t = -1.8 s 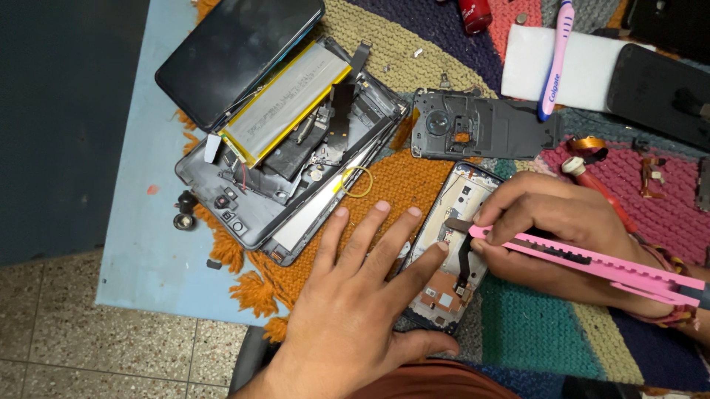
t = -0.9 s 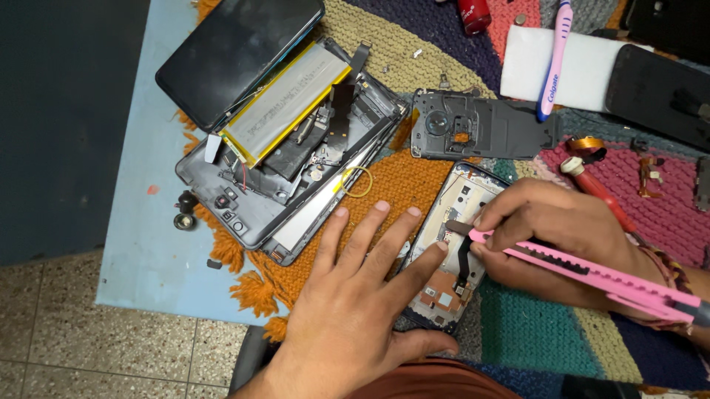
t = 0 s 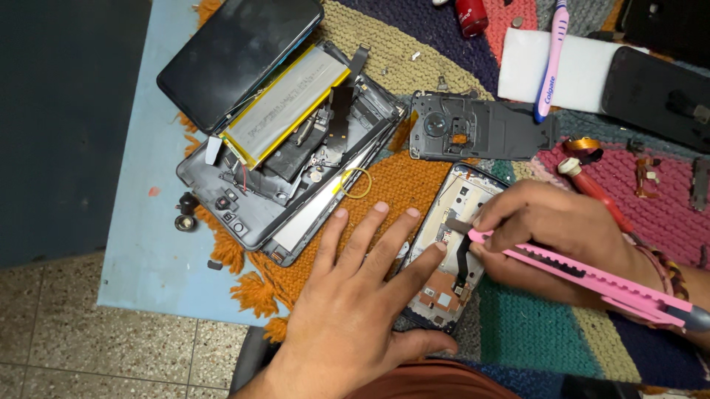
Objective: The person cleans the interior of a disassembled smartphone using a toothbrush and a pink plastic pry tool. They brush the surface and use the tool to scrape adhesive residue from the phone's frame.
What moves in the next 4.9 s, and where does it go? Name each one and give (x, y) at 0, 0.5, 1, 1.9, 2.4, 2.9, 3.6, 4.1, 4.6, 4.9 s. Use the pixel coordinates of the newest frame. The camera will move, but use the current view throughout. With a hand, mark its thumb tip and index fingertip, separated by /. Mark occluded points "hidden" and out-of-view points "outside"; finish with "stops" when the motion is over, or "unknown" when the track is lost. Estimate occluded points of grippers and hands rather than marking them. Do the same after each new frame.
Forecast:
pink utility knife: (582, 275) (581, 274) (577, 280) (568, 106) (576, 116) stops
small roll of amber tape: (581, 147) (581, 147) (581, 147) hidden hidden hidden (673, 142) (622, 136) hidden hidden
right hand: (482, 260)/(501, 251) (480, 260)/(500, 249) (482, 262)/(501, 254) (552, 141)/(569, 98) (582, 150)/(592, 118) (595, 183)/(609, 144) (658, 170)/(700, 126) (655, 159)/(658, 122) (570, 155)/(582, 120) (531, 93)/(564, 91)

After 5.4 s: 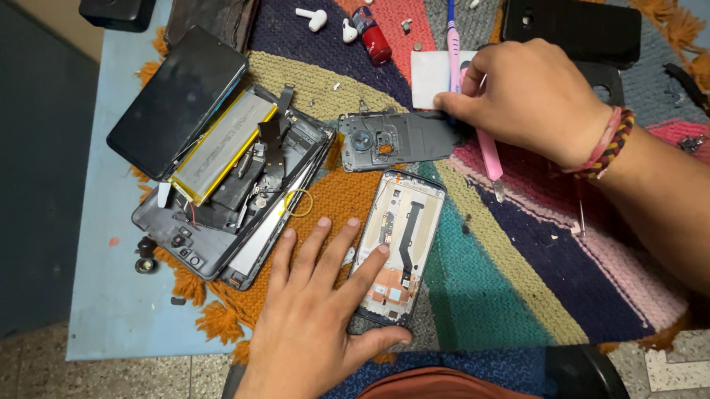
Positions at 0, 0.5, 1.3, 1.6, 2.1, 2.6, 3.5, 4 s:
pink and blue toothbrush: (454, 52) (450, 50) (476, 38) (514, 83) (477, 239) (483, 234) (492, 226) (488, 240)
right hand: (450, 101)/(482, 101) (461, 98)/(488, 104) (482, 74)/(497, 74) (539, 120)/(542, 112) (507, 264)/(470, 226) (514, 265)/(487, 241) (524, 262)/(493, 237) (524, 260)/(495, 239)

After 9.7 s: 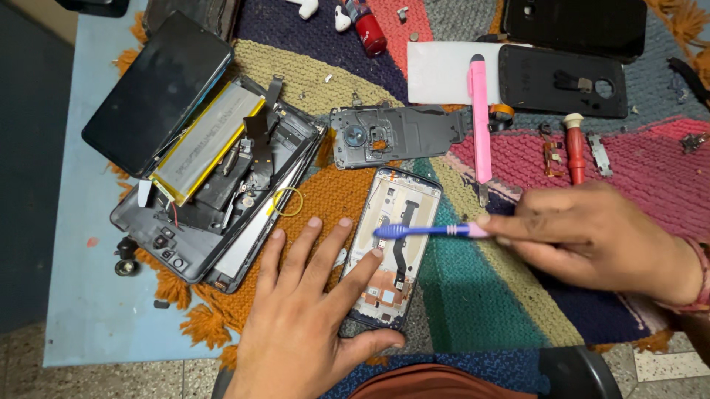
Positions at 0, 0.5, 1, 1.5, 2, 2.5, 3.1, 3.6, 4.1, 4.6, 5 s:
pink and blue toothbrush: (480, 231) (481, 244) (486, 219) (505, 152) (503, 160) (481, 165) (481, 165) (481, 165) (474, 162) (475, 278) (454, 268)
small flex circuit strip: (380, 235) (380, 235) (380, 235) (380, 235) (380, 235) (383, 242) (387, 248) (391, 239) (394, 238) (387, 232) (382, 231)
left hand: (399, 341)/(375, 251) (400, 341)/(375, 252) (400, 343)/(376, 254) (399, 342)/(385, 264) (390, 339)/(388, 280) (389, 341)/(388, 287) (391, 346)/(386, 284) (401, 344)/(371, 246) (405, 349)/(376, 244) stops
right hand: (513, 254)/(482, 234) (516, 257)/(481, 235) (524, 241)/(493, 214) (527, 177)/(518, 143) (522, 177)/(517, 136) (424, 258)/(395, 238) (407, 258)/(389, 240) (452, 204)/(443, 175) (479, 177)/(477, 154) (448, 284)/(420, 243) (444, 281)/(420, 242)

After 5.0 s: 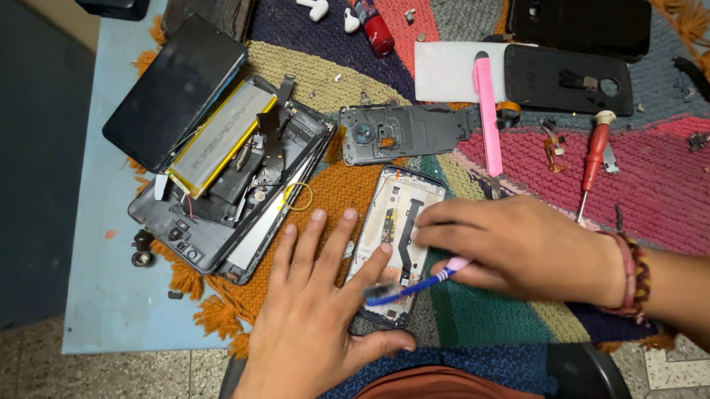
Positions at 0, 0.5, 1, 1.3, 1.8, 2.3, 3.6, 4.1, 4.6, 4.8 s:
pink utility knife: (488, 119) (488, 119) (488, 119) (488, 119) (488, 119) (488, 119) (478, 116) (499, 95) (547, 199) (516, 256)
pink and blue toothbrush: (459, 264) (459, 238) (470, 237) (461, 221) (459, 223) (459, 196) (498, 117) stops
left hand: (409, 345)/(385, 244) (409, 342)/(384, 243) (409, 340)/(386, 243) (410, 340)/(386, 243) (409, 340)/(386, 245) (409, 339)/(386, 243) (402, 342)/(386, 267) (401, 342)/(388, 267) stops
right hand: (450, 277)/(426, 239) (492, 270)/(452, 239) (512, 264)/(461, 234) (509, 256)/(458, 230) (505, 249)/(458, 226) (500, 223)/(457, 191) (494, 173)/(486, 112) (551, 120)/(512, 81) (489, 229)/(491, 216) (452, 268)/(448, 254)

